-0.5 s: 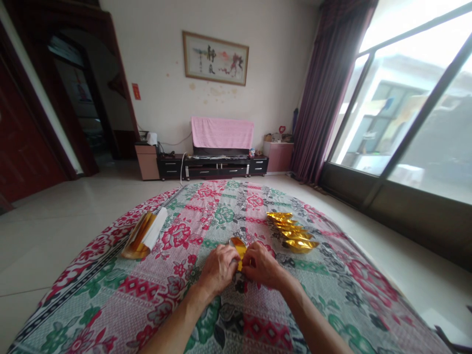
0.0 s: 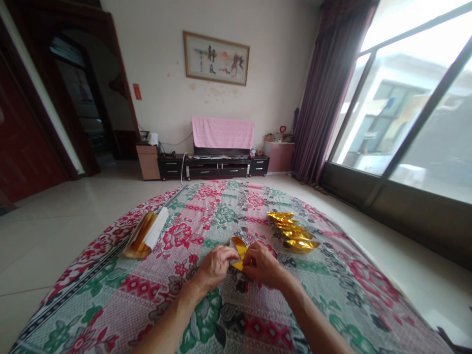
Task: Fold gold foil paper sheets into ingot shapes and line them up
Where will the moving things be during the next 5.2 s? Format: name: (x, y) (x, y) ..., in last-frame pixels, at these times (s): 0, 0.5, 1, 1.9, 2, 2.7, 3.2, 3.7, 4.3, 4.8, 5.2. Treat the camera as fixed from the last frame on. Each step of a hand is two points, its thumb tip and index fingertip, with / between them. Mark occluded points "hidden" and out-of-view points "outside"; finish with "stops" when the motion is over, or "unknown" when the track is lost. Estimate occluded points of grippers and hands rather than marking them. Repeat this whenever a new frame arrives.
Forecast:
left hand: (229, 258)/(241, 260) (236, 264)/(243, 259) (218, 250)/(228, 243) (224, 259)/(230, 261) (224, 260)/(230, 261) (225, 261)/(234, 243) (225, 259)/(228, 249) (220, 254)/(225, 252) (222, 261)/(230, 261) stops
right hand: (247, 268)/(246, 269) (247, 268)/(246, 269) (248, 267)/(246, 268) (249, 270)/(243, 268) (249, 271)/(244, 269) (251, 265)/(244, 264) (253, 262)/(244, 254) (256, 265)/(247, 263) (249, 264)/(243, 265) stops

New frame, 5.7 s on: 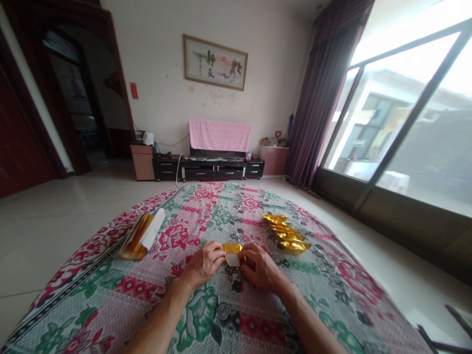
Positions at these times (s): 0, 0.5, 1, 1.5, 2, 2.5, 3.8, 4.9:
left hand: (225, 257)/(229, 260) (223, 250)/(227, 256) (221, 259)/(226, 257) (224, 259)/(228, 262) (224, 257)/(229, 261) (222, 255)/(231, 250) (222, 251)/(225, 245) (223, 250)/(227, 246)
right hand: (247, 266)/(240, 263) (246, 264)/(243, 260) (248, 261)/(244, 261) (249, 262)/(245, 262) (247, 260)/(243, 261) (247, 258)/(244, 260) (246, 252)/(241, 249) (247, 251)/(243, 249)

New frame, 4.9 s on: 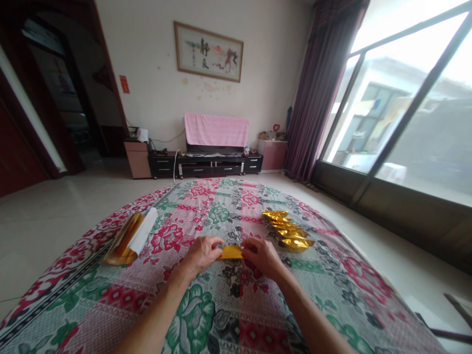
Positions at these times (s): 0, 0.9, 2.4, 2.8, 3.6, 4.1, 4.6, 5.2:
left hand: (221, 251)/(224, 245) (220, 251)/(223, 252) (220, 250)/(225, 253) (220, 251)/(223, 249) (220, 250)/(231, 236) (230, 256)/(237, 249) (233, 252)/(236, 246) (232, 240)/(233, 245)
right hand: (247, 251)/(242, 249) (245, 251)/(242, 255) (244, 254)/(239, 251) (243, 252)/(242, 253) (241, 246)/(239, 245) (242, 239)/(243, 235) (238, 239)/(239, 234) (240, 234)/(235, 235)

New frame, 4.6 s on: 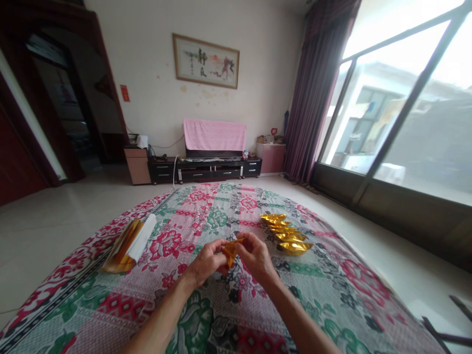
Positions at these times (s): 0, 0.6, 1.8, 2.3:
gold foil paper sheet: (230, 252) (229, 253) (229, 257) (225, 261)
left hand: (230, 257)/(234, 250) (230, 245)/(231, 249) (231, 249)/(230, 254) (228, 252)/(233, 252)
right hand: (236, 244)/(237, 239) (237, 239)/(233, 240) (240, 237)/(234, 241) (238, 250)/(233, 248)

